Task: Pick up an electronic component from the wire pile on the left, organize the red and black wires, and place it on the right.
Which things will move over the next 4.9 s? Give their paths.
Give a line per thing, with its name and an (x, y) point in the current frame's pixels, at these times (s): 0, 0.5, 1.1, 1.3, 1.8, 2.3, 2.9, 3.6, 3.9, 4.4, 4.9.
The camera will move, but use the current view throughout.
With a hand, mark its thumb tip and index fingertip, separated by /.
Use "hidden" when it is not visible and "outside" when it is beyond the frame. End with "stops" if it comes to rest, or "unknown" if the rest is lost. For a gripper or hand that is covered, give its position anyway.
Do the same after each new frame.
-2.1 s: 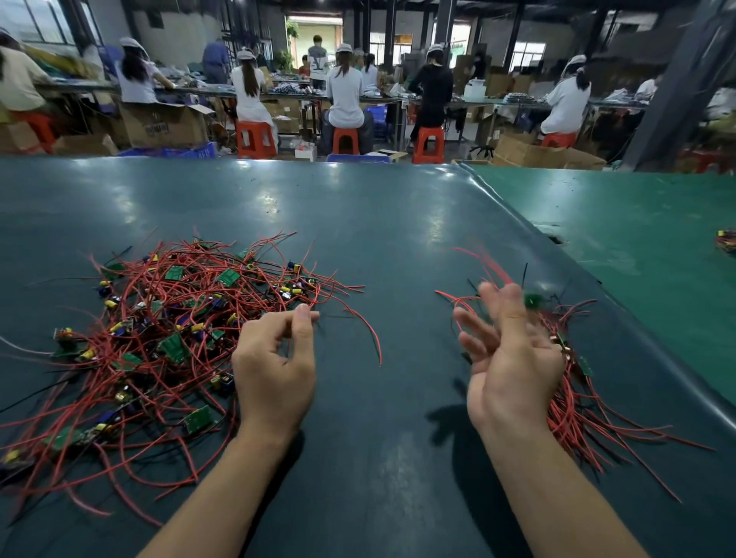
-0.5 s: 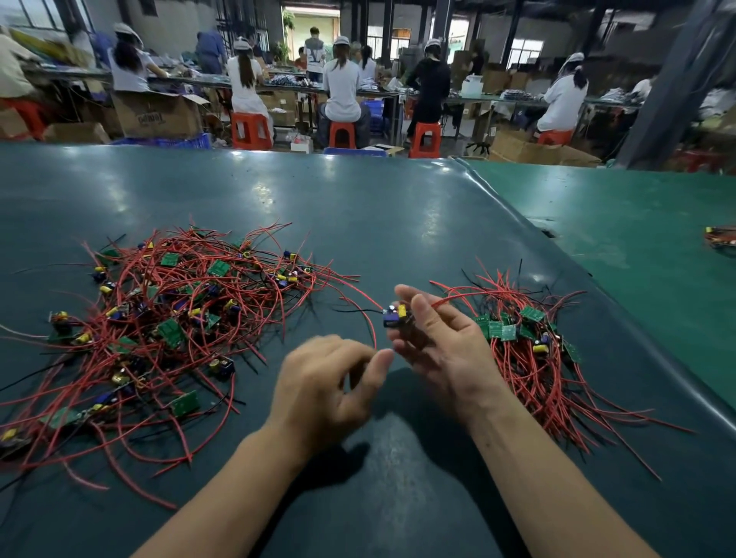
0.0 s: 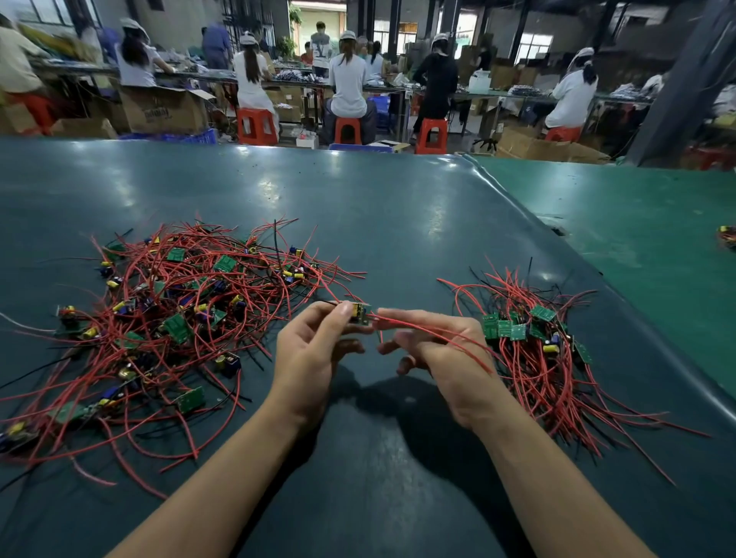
small green circuit board with red and black wires: (359, 313) (378, 344) (390, 381) (389, 394) (373, 405) (376, 378) (383, 415) (381, 328) (386, 329) (399, 350) (368, 317)
left hand: (351, 308)/(361, 313) (381, 324)/(406, 336) (404, 364)/(415, 396) (402, 376)/(412, 408) (393, 388)/(393, 422) (388, 364)/(399, 390) (403, 396)/(403, 431) (392, 350)/(392, 312) (396, 339)/(387, 323) (402, 360)/(396, 358) (367, 308)/(364, 325)
right hand: (395, 336)/(377, 318) (392, 319)/(373, 337) (432, 293)/(429, 321) (441, 289)/(423, 304) (452, 284)/(436, 298) (442, 288)/(406, 316) (466, 288)/(454, 296) (406, 313)/(384, 306) (396, 315)/(383, 306) (448, 291)/(440, 294) (371, 338)/(368, 311)

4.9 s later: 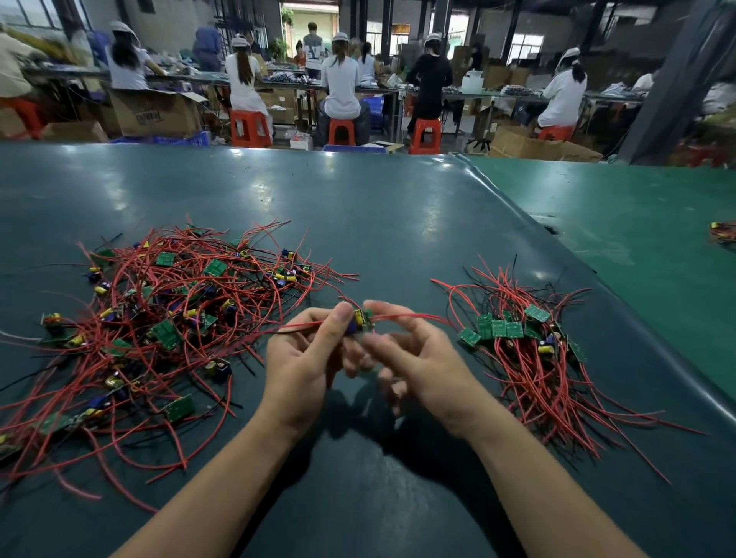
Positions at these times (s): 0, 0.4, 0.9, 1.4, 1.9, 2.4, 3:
small green circuit board with red and black wires: (359, 320) (359, 331) (509, 321) stops
small green circuit board with red and black wires: hidden hidden hidden hidden hidden (280, 331) (412, 301)
left hand: (358, 311)/(355, 328) (340, 286)/(342, 362) (324, 311)/(314, 332) (270, 322)/(267, 318) (315, 316)/(317, 297) (387, 351)/(380, 356) (284, 335)/(262, 306)
right hand: (363, 342)/(359, 313) (367, 344)/(369, 349) (438, 301)/(420, 321) (420, 300)/(402, 335) (388, 323)/(383, 328) (376, 334)/(367, 331) (456, 290)/(440, 287)

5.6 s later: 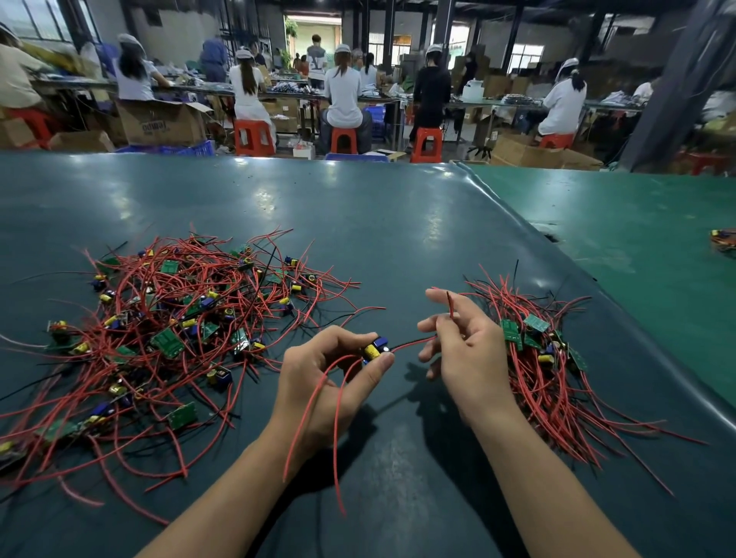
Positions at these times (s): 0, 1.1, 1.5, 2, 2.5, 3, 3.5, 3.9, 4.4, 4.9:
small green circuit board with red and black wires: (375, 350) (368, 342) (313, 321) (345, 334) (368, 337) (360, 332) (380, 348) (383, 349) (386, 349) (361, 331)
left hand: (388, 351)/(379, 338) (381, 348)/(369, 331) (332, 315)/(306, 310) (354, 340)/(353, 316) (367, 359)/(378, 319) (367, 341)/(362, 315) (388, 355)/(383, 333) (392, 358)/(386, 334) (391, 354)/(387, 334) (366, 340)/(361, 312)
right hand: (441, 318)/(427, 292) (444, 303)/(433, 318) (457, 295)/(442, 301) (361, 360)/(349, 313) (366, 343)/(364, 336) (375, 331)/(369, 319) (403, 315)/(394, 326) (416, 307)/(401, 316) (472, 287)/(459, 286) (360, 343)/(354, 339)

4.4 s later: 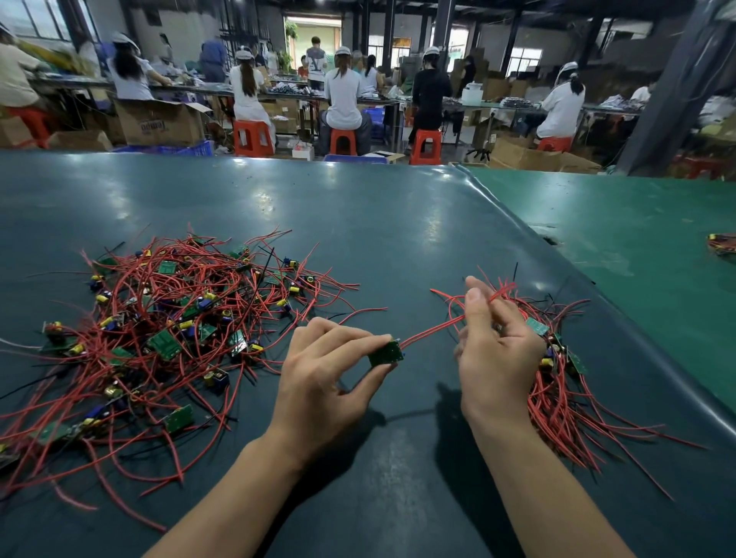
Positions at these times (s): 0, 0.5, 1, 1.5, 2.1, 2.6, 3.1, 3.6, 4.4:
small green circuit board with red and black wires: (385, 352) (360, 334) (517, 318) (494, 334) stops
small green circuit board with red and black wires: hidden hidden hidden hidden (396, 315) (375, 326) (374, 333) (401, 329) (339, 317)
left hand: (390, 357)/(386, 336) (365, 342)/(360, 314) (335, 344)/(324, 315) (293, 326)/(296, 297) (369, 340)/(370, 344) (367, 332)/(379, 318) (369, 337)/(373, 339) (367, 348)/(386, 324) (336, 305)/(367, 313)
right hand: (471, 290)/(458, 289) (359, 346)/(352, 342) (501, 299)/(472, 310) (435, 311)/(415, 326) (400, 312)/(384, 309) (395, 321)/(374, 323) (380, 327)/(375, 326) (406, 319)/(409, 309) (389, 342)/(374, 330)

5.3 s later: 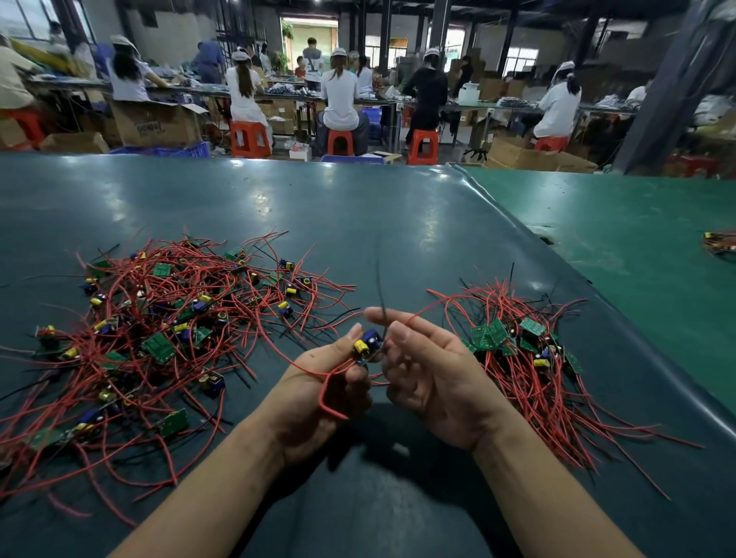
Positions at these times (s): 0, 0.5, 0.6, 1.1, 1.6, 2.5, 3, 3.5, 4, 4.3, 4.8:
small green circuit board with red and black wires: (367, 344) (371, 355) (373, 359) (372, 364) (374, 379) (368, 371) (373, 384) (368, 398) (344, 328) (365, 338) (379, 360)
left hand: (365, 329)/(371, 350) (375, 337)/(390, 359) (377, 336)/(391, 363) (384, 344)/(392, 376) (402, 359)/(395, 392) (384, 349)/(392, 382) (390, 357)/(395, 391) (396, 375)/(390, 411) (359, 334)/(370, 331) (383, 349)/(388, 326) (383, 363)/(397, 347)
right hand: (380, 335)/(361, 313) (378, 341)/(364, 334) (380, 337)/(367, 337) (381, 340)/(363, 345) (403, 311)/(380, 333) (380, 337)/(367, 352) (393, 323)/(380, 336) (476, 294)/(456, 303) (359, 344)/(354, 319) (405, 311)/(377, 327) (404, 319)/(386, 330)

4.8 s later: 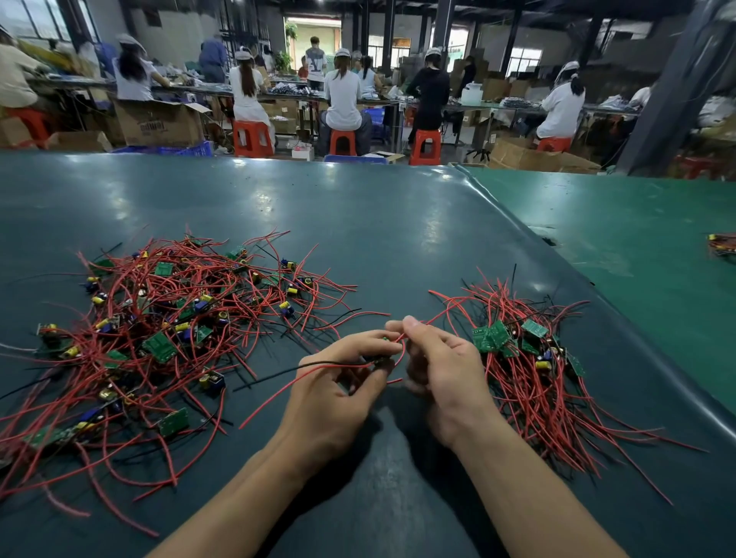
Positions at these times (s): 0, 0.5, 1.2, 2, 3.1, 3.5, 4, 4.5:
small green circuit board with red and black wires: (381, 360) (381, 342) (362, 345) hidden hidden hidden hidden hidden
left hand: (385, 363)/(399, 348) (386, 354)/(393, 350) (345, 310)/(365, 351) (233, 337)/(216, 321) (216, 337)/(213, 321) (226, 346)/(199, 314) (232, 337)/(223, 320) (215, 301)/(206, 290)
right hand: (406, 319)/(388, 330) (490, 294)/(471, 293) (351, 359)/(367, 356) (443, 299)/(431, 330) (427, 306)/(417, 332) stops

